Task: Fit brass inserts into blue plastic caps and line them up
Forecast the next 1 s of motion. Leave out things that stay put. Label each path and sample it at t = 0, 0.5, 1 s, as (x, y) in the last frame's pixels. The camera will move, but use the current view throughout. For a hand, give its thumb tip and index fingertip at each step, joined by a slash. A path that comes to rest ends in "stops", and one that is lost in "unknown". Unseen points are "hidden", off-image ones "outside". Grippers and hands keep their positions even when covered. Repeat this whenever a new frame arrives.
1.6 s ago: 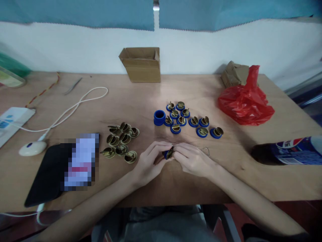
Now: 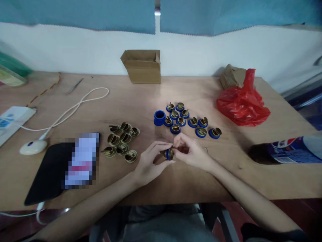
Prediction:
right hand: (173, 152)/(176, 149) (176, 149)/(178, 148) (171, 155)/(178, 159)

